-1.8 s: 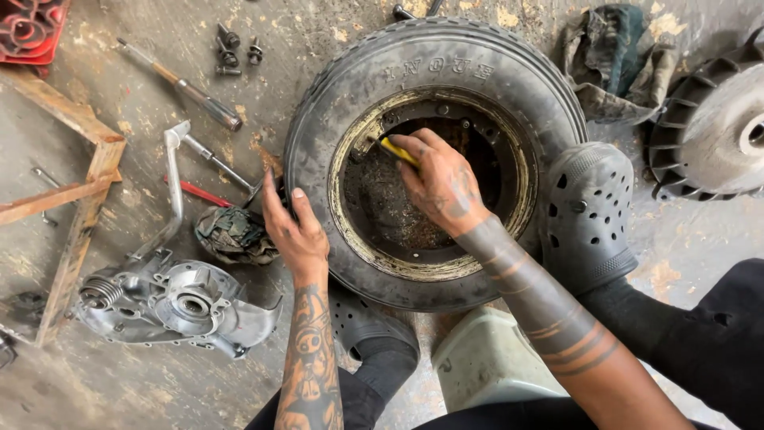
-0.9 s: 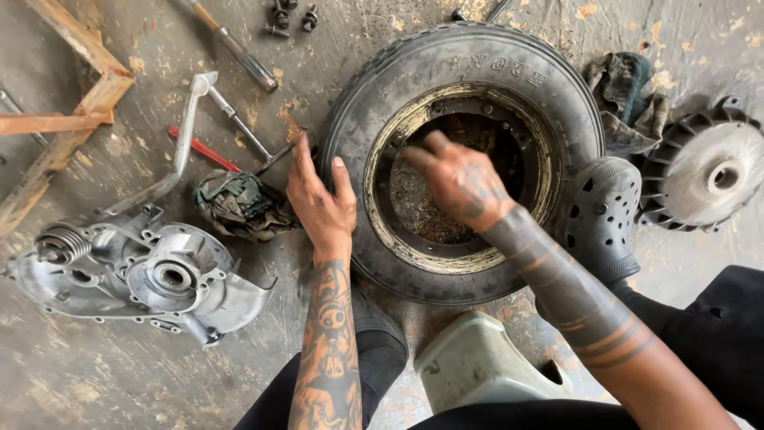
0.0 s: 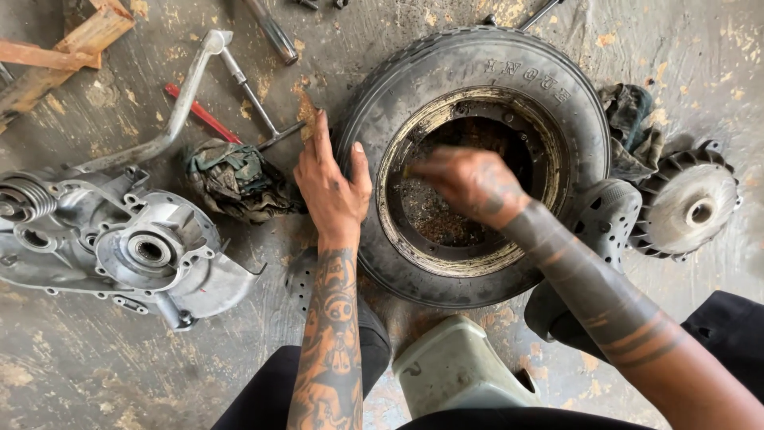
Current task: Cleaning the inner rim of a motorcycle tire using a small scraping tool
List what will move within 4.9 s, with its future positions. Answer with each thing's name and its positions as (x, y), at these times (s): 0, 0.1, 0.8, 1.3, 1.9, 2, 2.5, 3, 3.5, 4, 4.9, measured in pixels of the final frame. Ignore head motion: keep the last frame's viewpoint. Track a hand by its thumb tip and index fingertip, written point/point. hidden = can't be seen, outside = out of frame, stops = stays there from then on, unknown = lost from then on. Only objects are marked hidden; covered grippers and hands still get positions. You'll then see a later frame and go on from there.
black scooter tire on cream rim: (474, 171) (473, 171) (472, 170) (472, 171) (469, 174) (470, 173) (469, 171) (473, 174) (473, 171) (448, 167) (472, 188)
yellow utility knife: (415, 172) (417, 155) (429, 147) (418, 159) (445, 135) (440, 137) (417, 165) (428, 156) (567, 136) (662, 106) (616, 124)
left hand: (358, 147)/(323, 111) (357, 145)/(322, 111) (357, 146)/(321, 111) (357, 146)/(321, 111) (357, 148)/(321, 113) (356, 147)/(321, 113) (356, 144)/(319, 110) (360, 148)/(324, 113) (357, 140)/(329, 117) (359, 183)/(318, 187) (374, 126)/(326, 131)
right hand: (426, 178)/(412, 170) (436, 167)/(416, 151) (444, 162)/(434, 145) (434, 173)/(422, 159) (460, 148)/(453, 124) (450, 153)/(442, 135) (431, 178)/(418, 165) (432, 169)/(416, 158) (555, 155)/(552, 120) (663, 64)/(668, 37) (585, 99)/(580, 115)

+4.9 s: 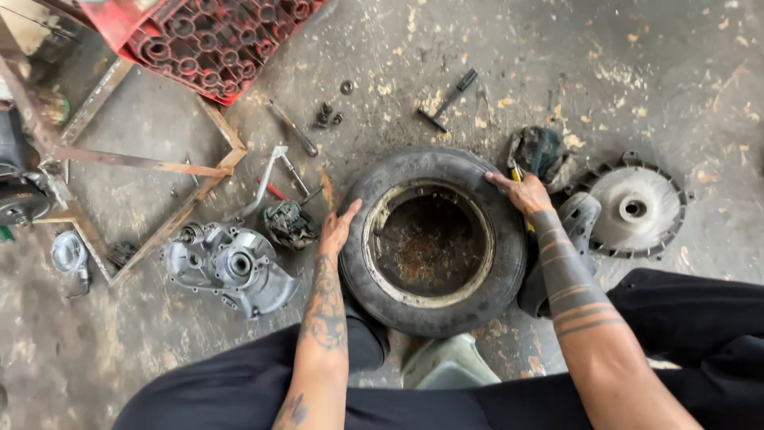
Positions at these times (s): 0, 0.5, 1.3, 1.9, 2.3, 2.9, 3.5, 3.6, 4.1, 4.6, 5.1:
black scooter tire on cream rim: (431, 241) (386, 126) (387, 163) (376, 124) (369, 147) (383, 190) (364, 175) (345, 170) (367, 196) (375, 182) (423, 235)
yellow utility knife: (521, 191) (571, 96) (534, 101) (606, 82) (563, 73) (546, 135) (543, 114) (557, 111) (512, 146) (539, 137) (545, 196)
left hand: (358, 205)/(344, 214) (237, 185)/(242, 150) (266, 204)/(276, 174) (156, 186)/(200, 144) (216, 189)/(228, 146) (254, 207)/(274, 197) (196, 184)/(241, 167) (144, 180)/(203, 159) (260, 204)/(260, 188) (236, 200)/(251, 193) (308, 200)/(325, 219)
right hand: (483, 178)/(503, 189) (509, 121)/(544, 68) (514, 111)/(522, 102) (631, 70)/(606, 81) (546, 82)/(523, 83) (519, 106)/(517, 142) (520, 92)/(516, 110) (531, 81)/(522, 99) (489, 138)/(487, 135) (519, 120)/(518, 142) (529, 191)/(534, 183)

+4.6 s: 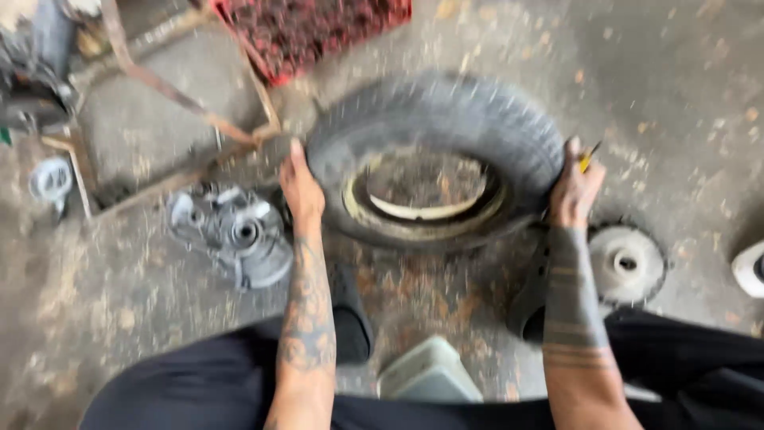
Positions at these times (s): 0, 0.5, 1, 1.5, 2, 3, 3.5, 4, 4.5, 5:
black scooter tire on cream rim: (432, 165) (447, 231) (444, 224) (431, 208) (425, 206) stops
yellow utility knife: (586, 160) (560, 221) (565, 187) (416, 196) (413, 197) (408, 201) (409, 200) (429, 193) stops
left hand: (297, 147)/(303, 147) (355, 169)/(356, 194) (357, 199)/(356, 181) (367, 202)/(348, 199) (372, 202)/(351, 199) stops
right hand: (573, 142)/(565, 162) (548, 213)/(550, 209) (543, 163)/(545, 178) (416, 204)/(418, 194) (417, 203)/(416, 194) (412, 211)/(411, 203) (414, 208)/(412, 201) (427, 199)/(430, 191) stops

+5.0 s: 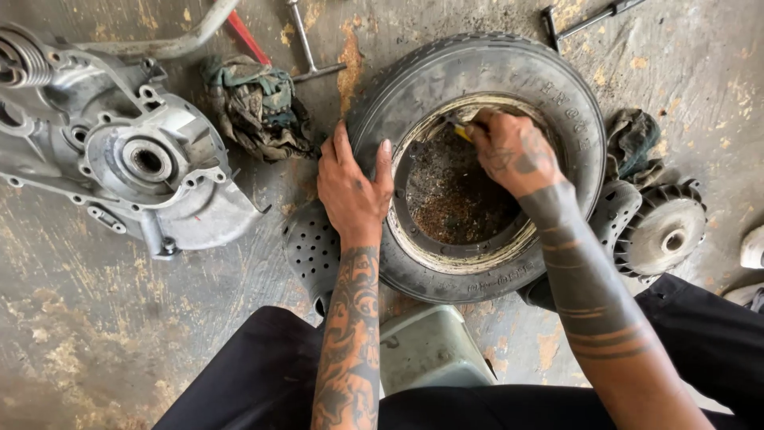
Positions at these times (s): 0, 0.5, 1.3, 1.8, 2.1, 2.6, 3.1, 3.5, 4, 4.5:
yellow utility knife: (464, 131) (470, 133) (414, 190) (376, 209) (384, 204) (393, 196) (393, 192) (398, 181) (403, 172) (403, 179)
left hand: (387, 143)/(343, 124) (388, 145)/(344, 126) (384, 136)/(349, 113) (362, 144)/(351, 120) (371, 142)/(356, 118) (374, 145)/(361, 119) (361, 147)/(352, 119) (358, 149)/(349, 126) (369, 151)/(365, 129) (368, 150)/(367, 128)
right hand: (467, 135)/(471, 129) (470, 138)/(473, 129) (426, 163)/(422, 154) (391, 186)/(389, 166) (397, 183)/(394, 161) (403, 177)/(403, 155) (406, 173)/(407, 150) (414, 162)/(416, 142) (423, 155)/(425, 135) (418, 159)/(422, 138)

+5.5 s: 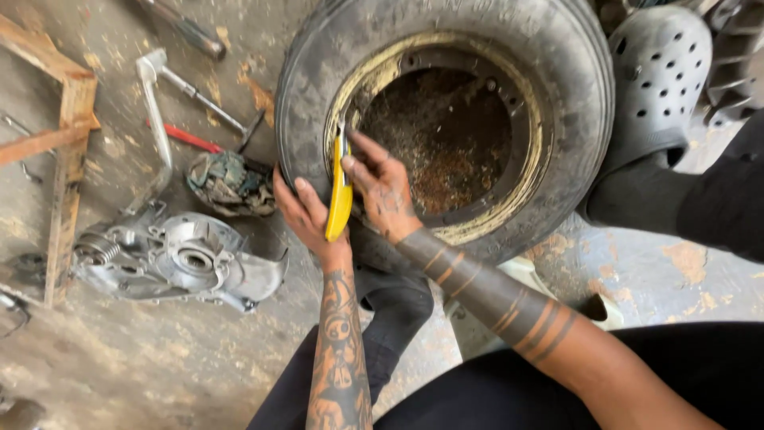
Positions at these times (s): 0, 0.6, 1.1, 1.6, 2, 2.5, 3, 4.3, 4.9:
yellow utility knife: (339, 185) (338, 179) (341, 171) (329, 178) (397, 134) (404, 95) (401, 98) (343, 182) (342, 160)
right hand: (345, 163)/(350, 136) (349, 155)/(355, 129) (351, 139)/(356, 111) (338, 149)/(343, 120) (386, 118)/(390, 90) (399, 103)/(396, 82) (396, 105)/(392, 81) (349, 152)/(351, 126) (356, 129)/(364, 106)

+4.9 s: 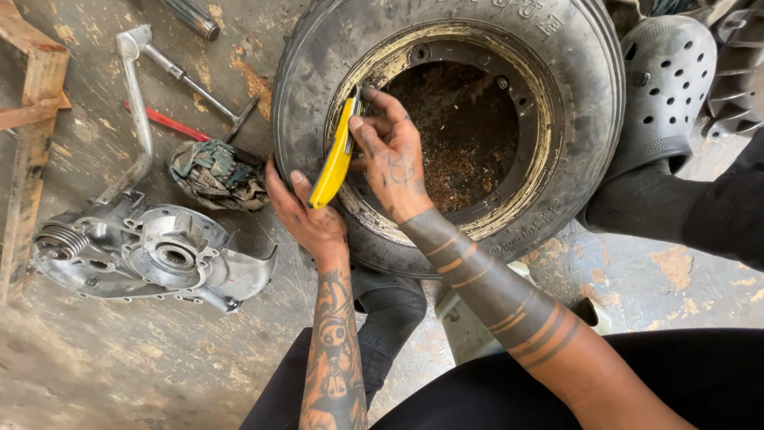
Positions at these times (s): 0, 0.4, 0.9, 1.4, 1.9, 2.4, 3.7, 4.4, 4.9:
yellow utility knife: (338, 153) (334, 152) (331, 153) (335, 147) (327, 154) (334, 137) (361, 115) (355, 116) (442, 120)
right hand: (355, 120)/(362, 96) (354, 120)/(361, 96) (347, 122)/(356, 97) (354, 117)/(369, 91) (348, 125)/(360, 103) (360, 105)/(374, 85) (392, 81)/(408, 64) (389, 79)/(406, 58) (429, 89)/(451, 57)

